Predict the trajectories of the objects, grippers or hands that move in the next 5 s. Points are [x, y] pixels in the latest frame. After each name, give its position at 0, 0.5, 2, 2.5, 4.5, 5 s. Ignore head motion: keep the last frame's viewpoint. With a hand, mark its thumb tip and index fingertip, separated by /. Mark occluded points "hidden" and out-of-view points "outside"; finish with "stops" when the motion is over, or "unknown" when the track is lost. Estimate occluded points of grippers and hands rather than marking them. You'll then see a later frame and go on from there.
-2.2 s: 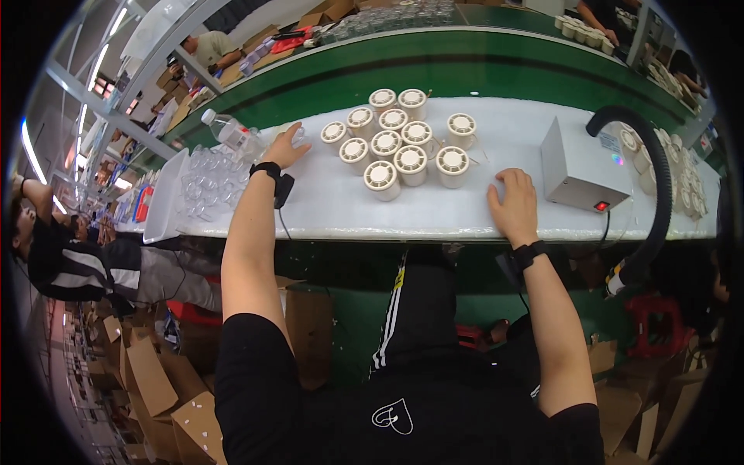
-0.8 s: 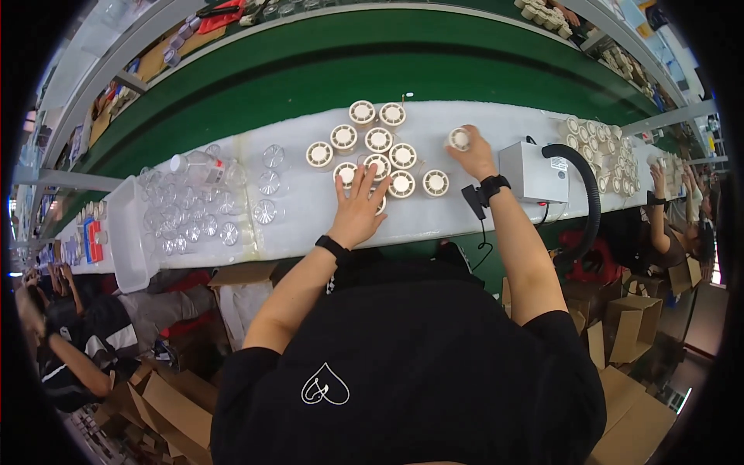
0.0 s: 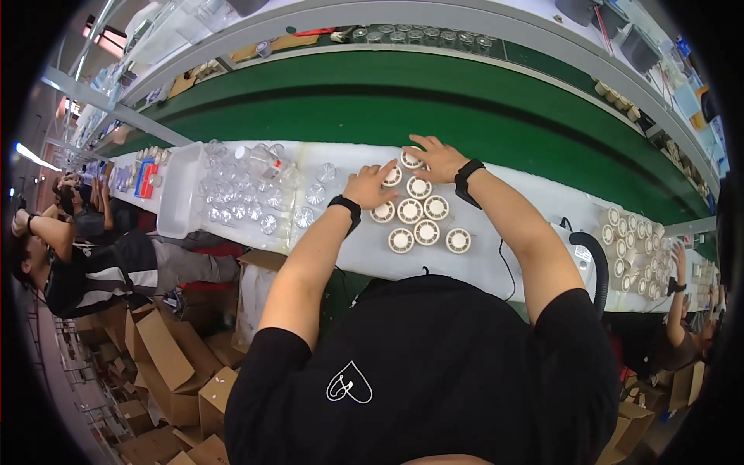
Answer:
cream cylindrical housing: [412, 158] [420, 139] [462, 95] hidden hidden hidden
cream cylindrical housing: [391, 176] [387, 165] [375, 96] stops
cream cylindrical housing: [418, 187] [418, 187] [418, 181] [423, 114] [380, 104] [380, 104]
cream cylindrical housing: [409, 212] [409, 212] [407, 200] [399, 101] hidden [347, 98]
cream cylindrical housing: [401, 241] [401, 241] [401, 241] [401, 241] [451, 102] [406, 104]
cream cylindrical housing: [458, 241] [458, 241] [458, 241] [458, 241] [511, 108] [480, 103]
left hand: [394, 196]/[393, 161] [390, 186]/[387, 159] [400, 217]/[411, 196] [405, 112]/[394, 94] [452, 120]/[445, 95] [336, 217]/[312, 196]
right hand: [418, 175]/[408, 150] [423, 152]/[419, 129] [445, 208]/[425, 193] [424, 123]/[421, 103] [488, 112]/[494, 110] [438, 222]/[444, 203]

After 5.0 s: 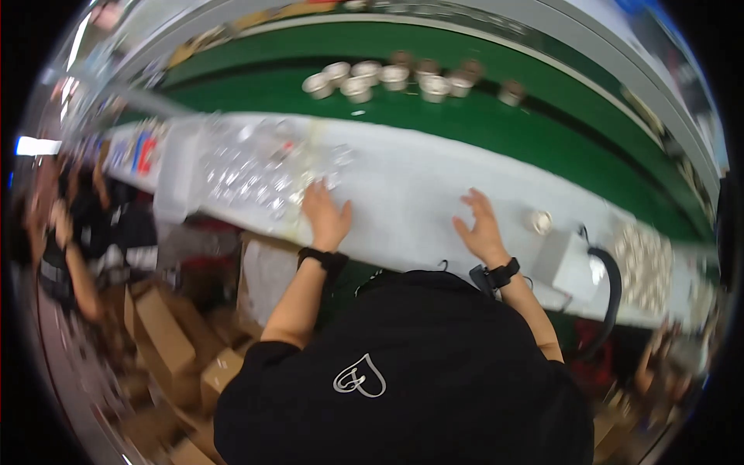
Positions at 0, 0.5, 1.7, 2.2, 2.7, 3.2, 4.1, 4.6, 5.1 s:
white paper sheet: hidden [440, 456] [440, 456] [440, 456] [441, 445] [434, 459] outside outside outside
bagged clear plastic cup: hidden hidden outside [393, 444] [434, 451] [433, 445] [421, 382] [418, 395] [413, 435]
left hand: [347, 203]/[321, 179] [422, 170]/[412, 139] [582, 387]/[595, 375] [504, 464]/[505, 463] [456, 434]/[462, 438] [454, 454]/[452, 454] [323, 441]/[311, 443] [339, 443]/[337, 440] [456, 444]/[453, 442]
right hand: [458, 219]/[466, 199] [483, 308]/[489, 300] outside [400, 447]/[393, 441] [424, 456]/[426, 450] [429, 451]/[435, 446] [415, 391]/[421, 389] [410, 404]/[416, 401] [412, 440]/[417, 436]

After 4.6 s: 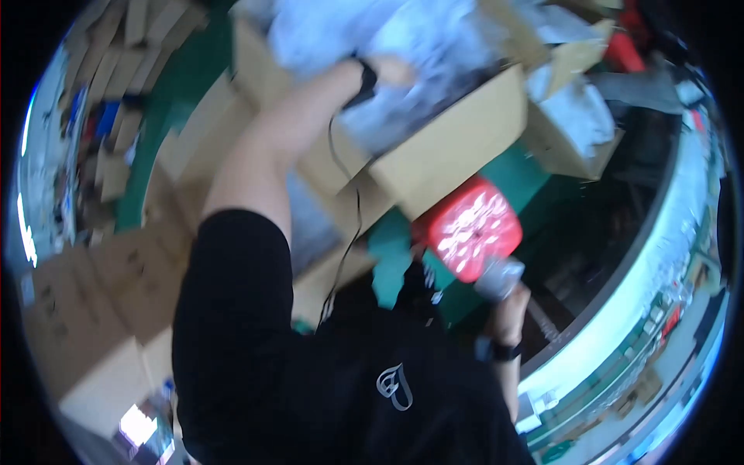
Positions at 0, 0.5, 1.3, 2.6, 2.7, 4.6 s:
bagged clear plastic cup: [499, 278] [447, 254] [415, 290] [515, 377] [516, 381] hidden
bunch of bagged clear cups: hidden hidden [301, 240] [564, 291] [569, 300] hidden
left hand: [405, 77]/[401, 72] [279, 228]/[279, 219] [302, 240]/[301, 233] [559, 302]/[574, 279] [562, 310]/[577, 288] [613, 305]/[612, 307]
right hand: [506, 275]/[494, 275] [446, 256]/[438, 258] [406, 285]/[400, 284] [519, 396]/[520, 381] [521, 398]/[523, 383] [615, 308]/[631, 317]

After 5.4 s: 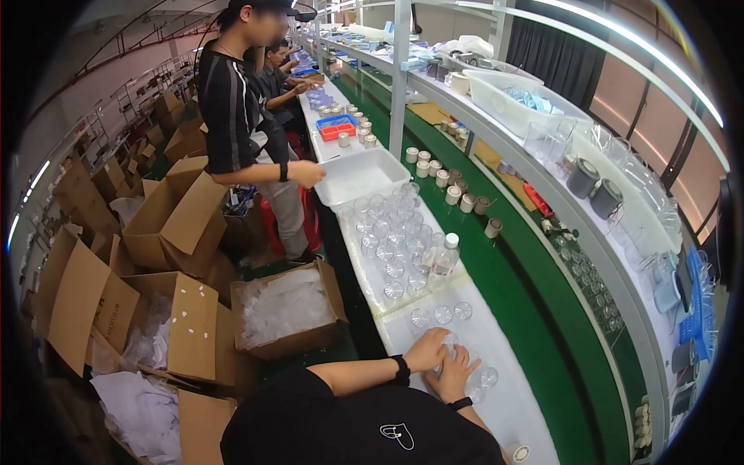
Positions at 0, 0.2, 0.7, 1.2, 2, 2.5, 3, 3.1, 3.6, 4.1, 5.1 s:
clear plastic cup: hidden hidden hidden hidden [453, 345] [448, 343] [448, 338] [446, 340] [453, 338] [454, 336] [435, 323]
left hand: [442, 347]/[443, 332] [444, 350]/[448, 330] [449, 349]/[455, 322] [450, 354]/[452, 324] [456, 356]/[456, 336] [450, 342]/[450, 332] [454, 342]/[455, 327] [452, 349]/[455, 323] [455, 346]/[458, 319] [457, 346]/[457, 324] [428, 313]/[437, 310]
right hand: [428, 371]/[448, 349] [441, 364]/[451, 348] [453, 346]/[456, 342] [457, 345]/[459, 343] [471, 336]/[475, 332] [566, 344]/[568, 341] [452, 340]/[455, 336] [454, 340]/[456, 335] [458, 335]/[458, 331] [465, 326]/[462, 323] [435, 348]/[447, 328]

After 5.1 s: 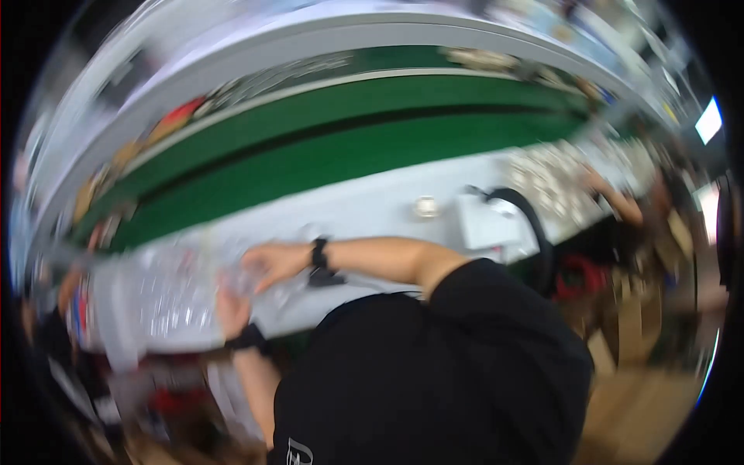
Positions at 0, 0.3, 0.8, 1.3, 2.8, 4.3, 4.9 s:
clear plastic cup: [241, 279] [257, 258] [250, 264] [257, 259] [258, 275] [244, 278] [246, 283]
clear plastic bag: hidden hidden hidden hidden [256, 261] [255, 279] [257, 281]
left hand: [232, 280]/[233, 267] [245, 256]/[248, 249] [239, 274]/[237, 259] [262, 267]/[263, 249] [254, 274]/[248, 257] [230, 283]/[233, 259] [230, 295]/[237, 267]
right hand: [259, 293]/[245, 269] [272, 271]/[258, 245] [267, 281]/[248, 255] [268, 254]/[256, 226] [258, 245]/[254, 247] [253, 242]/[253, 244] [252, 260]/[243, 252]

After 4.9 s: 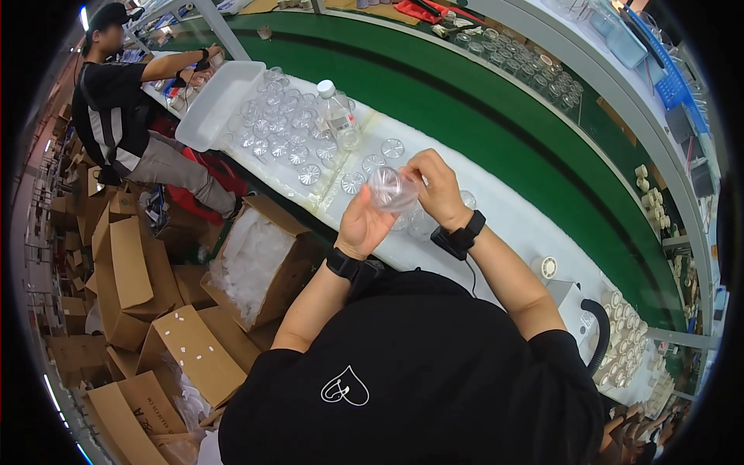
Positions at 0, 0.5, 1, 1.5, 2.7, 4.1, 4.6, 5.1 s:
clear plastic cup: [392, 188] [411, 176] [402, 179] [420, 160] [433, 156] stops
clear plastic cup: [397, 217] [397, 217] [397, 217] [397, 217] [392, 213] [400, 187] [396, 178] [396, 178]
clear plastic bag: [398, 195] [402, 178] [397, 180] [392, 176] hidden [455, 153] [450, 184] [443, 165]
left hand: [371, 185]/[393, 169] [392, 184]/[392, 172] [388, 167]/[393, 164] [377, 161]/[370, 169] [403, 222]/[395, 205] [408, 205]/[393, 178] [417, 225]/[404, 196] [423, 227]/[411, 199]
right hand: [407, 175]/[405, 163] [400, 199]/[407, 156] [418, 165]/[404, 163] [419, 149]/[406, 156] [397, 207]/[401, 207] [484, 121]/[482, 124] [426, 217]/[429, 213] [426, 195]/[430, 199]

